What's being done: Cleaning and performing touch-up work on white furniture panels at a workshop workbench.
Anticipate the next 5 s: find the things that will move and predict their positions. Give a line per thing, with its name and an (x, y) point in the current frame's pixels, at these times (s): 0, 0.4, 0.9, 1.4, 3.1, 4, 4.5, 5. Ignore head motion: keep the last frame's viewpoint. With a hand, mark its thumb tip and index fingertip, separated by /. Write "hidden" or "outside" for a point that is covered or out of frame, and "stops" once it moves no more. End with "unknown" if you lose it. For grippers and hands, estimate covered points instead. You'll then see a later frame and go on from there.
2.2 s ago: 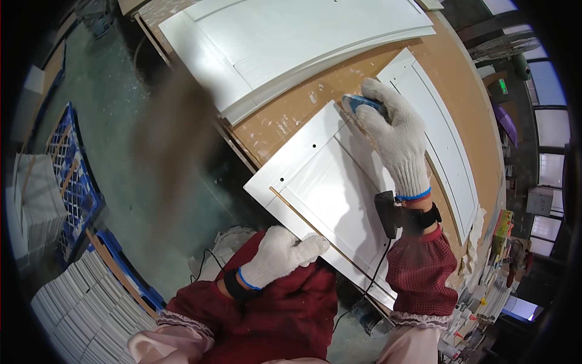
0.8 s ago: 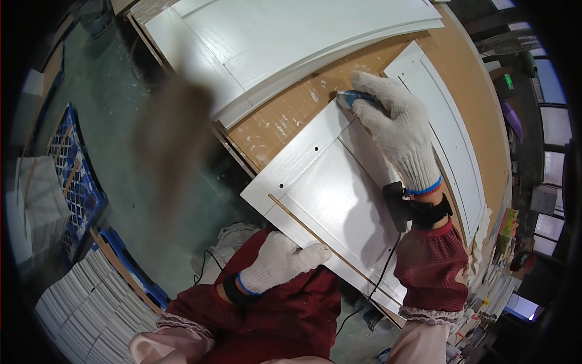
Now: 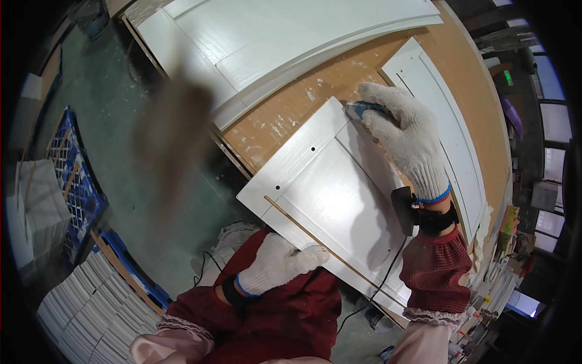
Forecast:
small blue touch-up tool: (366, 109) (359, 99) (345, 86) (345, 87) (290, 146) (264, 173) (251, 188) (254, 194)
left hand: (319, 254)/(321, 245) (320, 254)/(322, 247) (320, 254)/(322, 245) (322, 254)/(322, 245) (329, 246)/(319, 253) (332, 244)/(321, 247) stops
right hand: (366, 114)/(365, 95) (356, 101)/(356, 84) (343, 89)/(342, 67) (340, 97)/(338, 73) (290, 158)/(284, 126) (262, 186)/(254, 151) (255, 202)/(246, 170) (257, 202)/(244, 173)

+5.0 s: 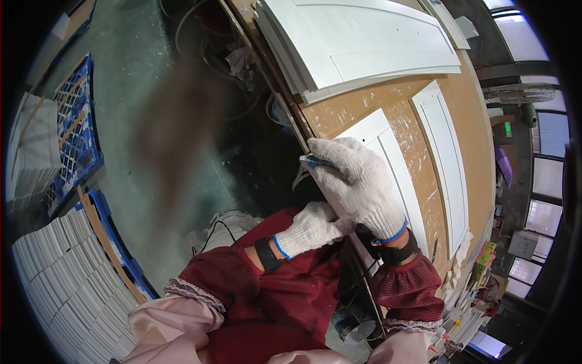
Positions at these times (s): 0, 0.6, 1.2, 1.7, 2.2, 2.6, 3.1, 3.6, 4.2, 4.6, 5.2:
small blue touch-up tool: (317, 162) (327, 166) (410, 173) (392, 145) (401, 141) (397, 138) (392, 146) (391, 154) (395, 146) (399, 137) (400, 138)
right hand: (318, 169)/(313, 143) (325, 172)/(322, 146) (405, 175)/(408, 163) (388, 146)/(392, 133) (395, 138)/(397, 133) (390, 137)/(393, 135) (389, 146)/(392, 137) (391, 155)/(394, 146) (392, 142)/(394, 136) (391, 130)/(392, 134) (396, 136)/(395, 136)

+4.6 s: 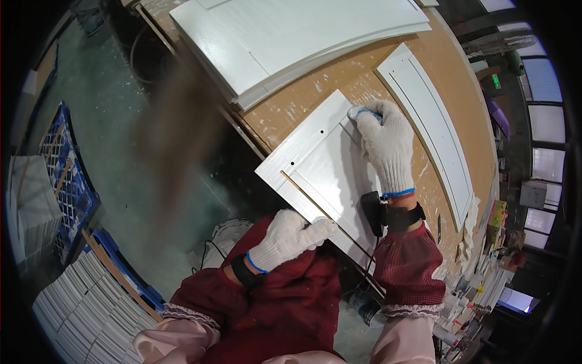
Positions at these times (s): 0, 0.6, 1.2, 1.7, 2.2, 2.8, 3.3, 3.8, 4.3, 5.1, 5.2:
small blue touch-up tool: (368, 115) (368, 116) (312, 170) (407, 237) (417, 257) (402, 292) (403, 268) (396, 253) (401, 258) (392, 254) (396, 254)
left hand: (328, 224)/(324, 228) (329, 224)/(323, 229) (330, 229)/(325, 229) (327, 237)/(322, 242) (329, 244)/(318, 250) (314, 265)/(322, 256) (331, 256)/(350, 237) (343, 264)/(348, 229) stops
right hand: (356, 110)/(361, 113) (362, 115)/(363, 115) (316, 180)/(312, 158) (398, 245)/(407, 221) (411, 263)/(421, 248) (398, 296)/(408, 284) (396, 269)/(401, 258) (386, 253)/(387, 241) (391, 259)/(395, 248) (379, 257)/(385, 247) (387, 255)/(385, 241)

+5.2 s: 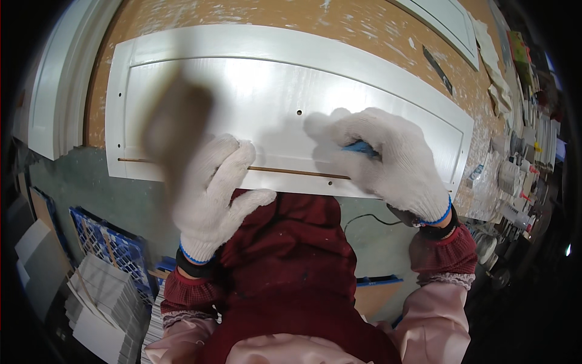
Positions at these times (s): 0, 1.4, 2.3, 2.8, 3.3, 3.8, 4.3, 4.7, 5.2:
small blue touch-up tool: (360, 147) (460, 177) (443, 180) (466, 180) (451, 177) (411, 159) (320, 141) (293, 137) (245, 127)
left hand: (273, 200)/(247, 151) (253, 197)/(235, 160) (241, 187)/(228, 154) (226, 197)/(213, 171) (211, 193)/(201, 172) (228, 184)/(215, 165) (234, 183)/(222, 170) (236, 186)/(225, 174) (239, 186)/(227, 167)
right hand: (339, 156)/(330, 134) (446, 175)/(449, 163) (428, 176)/(430, 169) (456, 176)/(457, 174) (437, 173)/(439, 168) (388, 162)/(393, 150) (295, 158)/(305, 148) (267, 157)/(275, 131) (230, 146)/(233, 125)

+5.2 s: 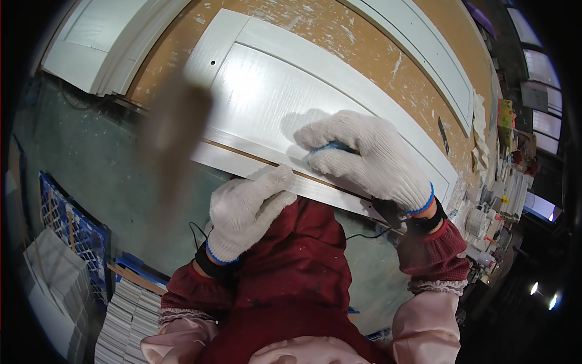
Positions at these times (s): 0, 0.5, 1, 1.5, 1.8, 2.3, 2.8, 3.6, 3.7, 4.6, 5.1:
small blue touch-up tool: (331, 148) (345, 156) (283, 125) (218, 95) (281, 104) (259, 212) (225, 211) (280, 230) (279, 229) (272, 205) (212, 170)
cream wiping cloth: (480, 131) (480, 131) (480, 131) (480, 131) (480, 131) (480, 131) (480, 131) (475, 123) (475, 123) (362, 139) (259, 103)
left hand: (287, 196)/(284, 176) (290, 196)/(286, 175) (295, 194)/(293, 173) (298, 193)/(294, 173) (293, 208)/(296, 177) (278, 219)/(281, 197) (248, 196)/(243, 180) (304, 206)/(289, 189) (303, 206)/(289, 188) (297, 201)/(301, 192) (240, 156)/(226, 163)
right hand: (319, 160)/(314, 142) (329, 169)/(323, 148) (274, 138)/(262, 120) (207, 112)/(204, 98) (277, 137)/(266, 93) (342, 233)/(350, 201) (434, 222)/(436, 213) (469, 135)/(478, 133) (468, 135)/(478, 133) (404, 168)/(403, 153) (249, 128)/(225, 110)

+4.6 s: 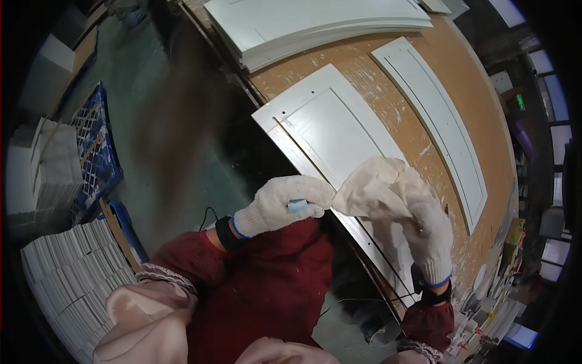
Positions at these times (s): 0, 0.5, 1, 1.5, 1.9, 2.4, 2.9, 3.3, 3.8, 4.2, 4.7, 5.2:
small blue touch-up tool: (297, 206) (268, 159) (276, 159) (280, 158) (280, 158) (295, 167) (297, 165) (297, 167) (292, 164) (287, 163) (262, 191) (285, 163)
cream wiping cloth: (380, 189) (322, 129) (339, 113) (339, 112) (350, 112) (355, 106) (346, 112) (344, 110) (351, 115) (356, 121) (396, 275) (379, 220)
left hand: (316, 212)/(323, 204) (293, 160)/(281, 160) (296, 158)/(284, 157) (294, 156)/(285, 155) (298, 157)/(286, 155) (306, 168)/(296, 161) (313, 165)/(299, 155) (313, 163)/(300, 155) (308, 163)/(298, 150) (302, 163)/(292, 163) (280, 182)/(272, 177) (296, 170)/(297, 154)
right hand: (405, 223)/(407, 208) (315, 138)/(306, 120) (299, 138)/(291, 129) (298, 134)/(288, 126) (293, 127)/(287, 119) (296, 110)/(290, 99) (291, 135)/(280, 124) (281, 129)/(276, 121) (274, 118)/(277, 114) (376, 103)/(374, 91) (415, 296)/(417, 279) (328, 207)/(331, 201)

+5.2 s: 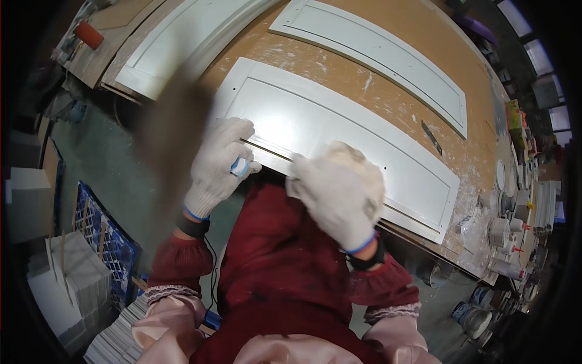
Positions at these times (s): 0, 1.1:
cream wiping cloth: (353, 171) (330, 150)
right hand: (296, 184)/(296, 178) (268, 155)/(268, 149)

